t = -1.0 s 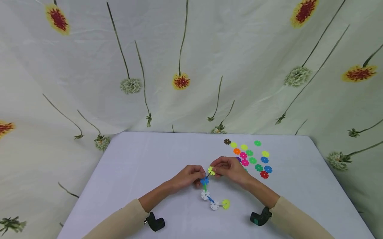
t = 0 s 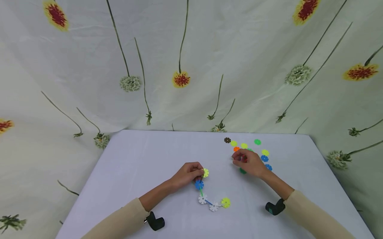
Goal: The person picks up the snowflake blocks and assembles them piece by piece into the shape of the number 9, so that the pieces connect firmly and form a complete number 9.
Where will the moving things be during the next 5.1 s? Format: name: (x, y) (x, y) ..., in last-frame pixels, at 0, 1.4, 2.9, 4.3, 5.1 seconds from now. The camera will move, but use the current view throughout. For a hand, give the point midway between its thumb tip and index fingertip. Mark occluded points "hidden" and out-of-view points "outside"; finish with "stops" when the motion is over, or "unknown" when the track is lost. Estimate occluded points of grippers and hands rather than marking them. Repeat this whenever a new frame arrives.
purple snowflake block: hidden (222, 163) (211, 172) stops
right hand: (225, 159) (215, 162) (203, 173) (236, 169) (228, 167)

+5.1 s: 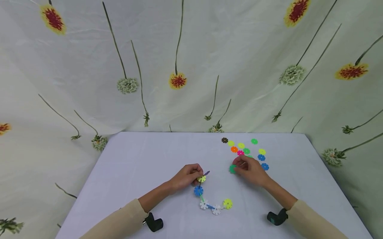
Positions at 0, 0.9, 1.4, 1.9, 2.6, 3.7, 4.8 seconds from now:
multicolored snowflake block chain: (202, 199) (202, 199) (202, 199) (201, 201) (204, 203) (203, 206) (203, 206)
yellow snowflake block: (202, 179) (202, 178) (202, 179) (202, 181) (201, 183) (196, 187) (196, 187)
dark green snowflake block: (233, 169) (213, 170) (211, 170) (211, 173) (209, 173) (202, 175) (202, 175)
pink snowflake block: (240, 160) (240, 160) (240, 160) (240, 160) (240, 160) (240, 160) (220, 167)
right hand: (226, 166) (207, 167) (206, 168) (205, 170) (205, 168) (232, 160) (213, 165)

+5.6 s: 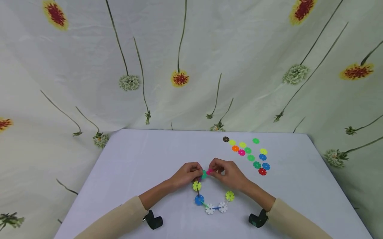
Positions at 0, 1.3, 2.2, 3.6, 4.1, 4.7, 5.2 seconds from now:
multicolored snowflake block chain: (204, 205) (213, 204) (213, 204) (213, 203) (212, 204) stops
yellow snowflake block: (197, 186) (200, 192) (200, 192) (201, 191) (200, 192) (202, 198) (202, 198)
dark green snowflake block: (204, 174) (201, 178) (202, 179) (202, 179) (202, 179) (201, 183) (199, 184)
pink snowflake block: (210, 172) (206, 172) (206, 173) (207, 172) (205, 175) (204, 178) hidden
orange snowflake block: (235, 149) hidden (235, 149) (212, 169) (210, 171) (208, 173) (206, 172)
right hand: (202, 172) (223, 154) (228, 148) (205, 166) (202, 168) (202, 165) (213, 163)

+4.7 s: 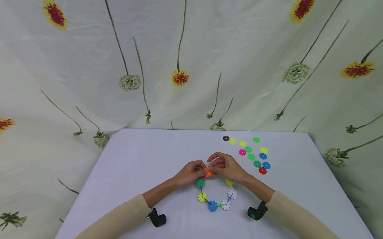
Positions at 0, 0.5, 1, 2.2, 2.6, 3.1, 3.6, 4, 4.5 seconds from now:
pink snowflake block: (242, 152) (242, 152) (242, 152) (232, 156) (221, 164) (212, 170) (210, 171) stops
right hand: (202, 165) (213, 163) (236, 151) (225, 154) (214, 163) (206, 170) (204, 172) (203, 171) (226, 161)

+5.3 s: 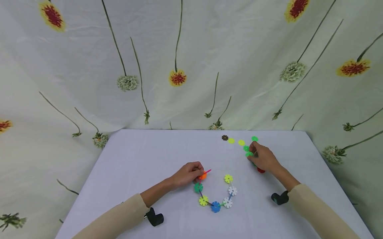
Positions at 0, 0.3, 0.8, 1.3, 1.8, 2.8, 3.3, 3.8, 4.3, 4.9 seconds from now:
light green snowflake block: (249, 155) (247, 154) (230, 160) (215, 167) (213, 169) (210, 168) (214, 167) (210, 169) stops
left hand: (196, 173) (196, 173) (196, 173) (196, 173) (196, 173) (197, 173) (203, 169) (200, 168) stops
right hand: (241, 154) (239, 154) (223, 159) (209, 165) (206, 166) (205, 166) (209, 164) (229, 163) (240, 164) (248, 162)

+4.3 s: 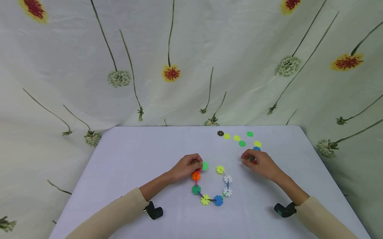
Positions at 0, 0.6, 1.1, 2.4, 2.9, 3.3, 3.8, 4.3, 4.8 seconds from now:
dark green snowflake block: (251, 159) (251, 157) (244, 156) (208, 166) stops
right hand: (235, 160) (244, 158) (238, 154) (201, 166) stops

